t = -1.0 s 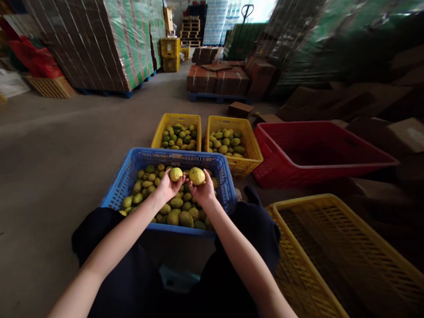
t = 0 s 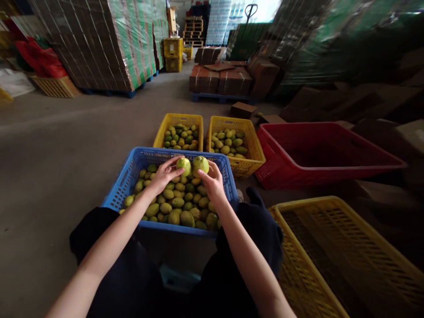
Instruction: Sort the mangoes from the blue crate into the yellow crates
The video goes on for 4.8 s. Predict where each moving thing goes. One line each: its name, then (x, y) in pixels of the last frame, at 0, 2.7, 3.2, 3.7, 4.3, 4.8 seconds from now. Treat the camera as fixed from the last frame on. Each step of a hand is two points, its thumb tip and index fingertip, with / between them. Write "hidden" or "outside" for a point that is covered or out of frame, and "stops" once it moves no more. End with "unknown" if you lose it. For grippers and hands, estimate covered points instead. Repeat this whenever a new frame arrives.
spotted yellow-green mango: (200, 166) (227, 137) hidden hidden hidden hidden
left hand: (185, 169)/(183, 158) (153, 194)/(151, 188) (155, 195)/(153, 190) (150, 192)/(149, 185) (147, 205)/(146, 202) unknown
right hand: (198, 172)/(203, 162) (232, 146)/(224, 148) unknown

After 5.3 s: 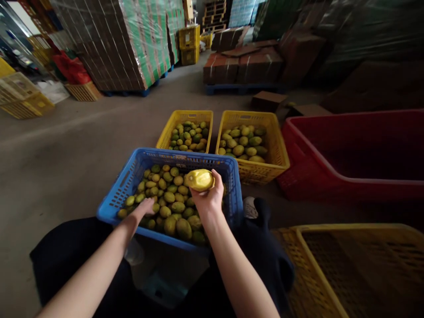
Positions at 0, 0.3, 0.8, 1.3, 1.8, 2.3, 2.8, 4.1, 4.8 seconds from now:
ridged yellow mango: (199, 180) (197, 170) (176, 184) (175, 195) (175, 196) (177, 196) (175, 192) (167, 180) (149, 191)
pale yellow-green mango: hidden (152, 176) (148, 179) (155, 189) (153, 191) (153, 194) (160, 186) (154, 200) (170, 195)
right hand: (212, 170)/(209, 172) (206, 166)/(201, 162) (178, 180)/(178, 178) (179, 186)/(177, 182) (173, 192)/(174, 186) (167, 198)/(174, 187) (178, 185)/(179, 176) (146, 212)/(154, 182) (161, 200)/(171, 182)

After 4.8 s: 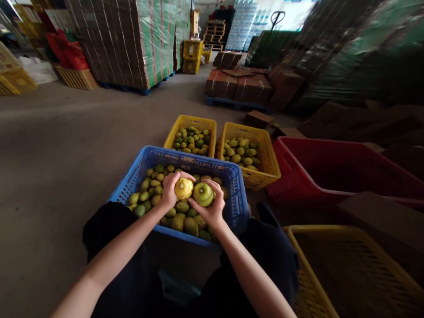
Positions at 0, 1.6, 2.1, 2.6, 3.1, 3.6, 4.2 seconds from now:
ridged yellow mango: (184, 188) (183, 186) (181, 185) (178, 180) (182, 184) (182, 182) (180, 176)
pale yellow-green mango: (203, 193) (197, 195) (199, 191) (204, 190) (205, 191) (206, 191) (205, 183)
left hand: (178, 170)/(190, 181) (178, 177)/(184, 180) (177, 174)/(183, 175) (175, 167)/(183, 165) (179, 170)/(189, 167) (180, 169)/(190, 167) (174, 172)/(184, 168)
right hand: (191, 197)/(207, 181) (199, 186)/(192, 189) (202, 182)/(197, 185) (212, 177)/(201, 178) stops

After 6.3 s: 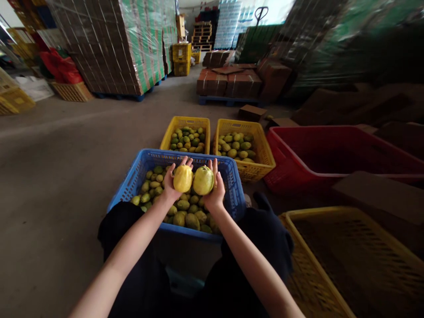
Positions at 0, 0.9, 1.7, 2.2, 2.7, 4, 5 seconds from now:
ridged yellow mango: (183, 178) (181, 174) (165, 190) (172, 207) (192, 127) hidden hidden
pale yellow-green mango: (203, 180) (200, 175) (200, 208) (206, 231) (216, 226) hidden hidden
left hand: (175, 163)/(185, 156) (170, 163)/(183, 156) (161, 183)/(168, 181) (177, 197)/(183, 202) (167, 113)/(165, 112) (150, 223)/(150, 213) (130, 225)/(134, 216)
right hand: (217, 172)/(215, 160) (219, 170)/(212, 161) (213, 187)/(199, 185) (207, 214)/(196, 214) (218, 212)/(209, 208) (215, 171)/(219, 166) (202, 168)/(199, 165)

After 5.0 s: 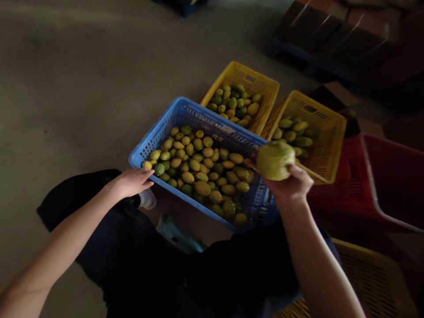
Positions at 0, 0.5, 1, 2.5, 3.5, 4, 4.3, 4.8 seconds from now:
large yellow-green mango: (275, 161) (264, 163) (298, 161) (292, 169) (256, 170) (248, 174) (309, 164) (301, 177)
small green mango: (160, 169) (160, 169) (169, 168) (258, 146) (239, 157) (254, 144) (269, 132) (273, 158)
left hand: (151, 183)/(154, 173) (157, 161)/(155, 160) (179, 171)/(176, 167) (274, 171)/(276, 144) (248, 140)/(242, 150) unknown
right hand: (279, 162)/(269, 152) (282, 157)/(261, 152) (321, 160)/(299, 148) (275, 171)/(297, 155) (266, 165)/(253, 163) (260, 162)/(237, 168) (293, 171)/(308, 154) (274, 176)/(319, 162)

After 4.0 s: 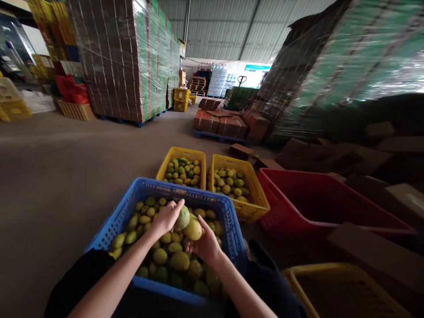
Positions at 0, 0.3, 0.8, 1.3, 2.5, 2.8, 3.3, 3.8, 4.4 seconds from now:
large yellow-green mango: (192, 228) (215, 207) (213, 218) (208, 216) (204, 221) (200, 223) (208, 227) (205, 228) (199, 227)
small green mango: (183, 203) (183, 195) (192, 210) (186, 209) (168, 208) (166, 207) (174, 213) (176, 216) (169, 205)
right hand: (196, 215)/(184, 226) (207, 215)/(215, 200) (202, 223)/(215, 205) (198, 229)/(209, 203) (207, 208)/(200, 212) (203, 211)/(200, 213) (213, 207)/(203, 214) (209, 207)/(199, 214) (202, 212)/(197, 214)

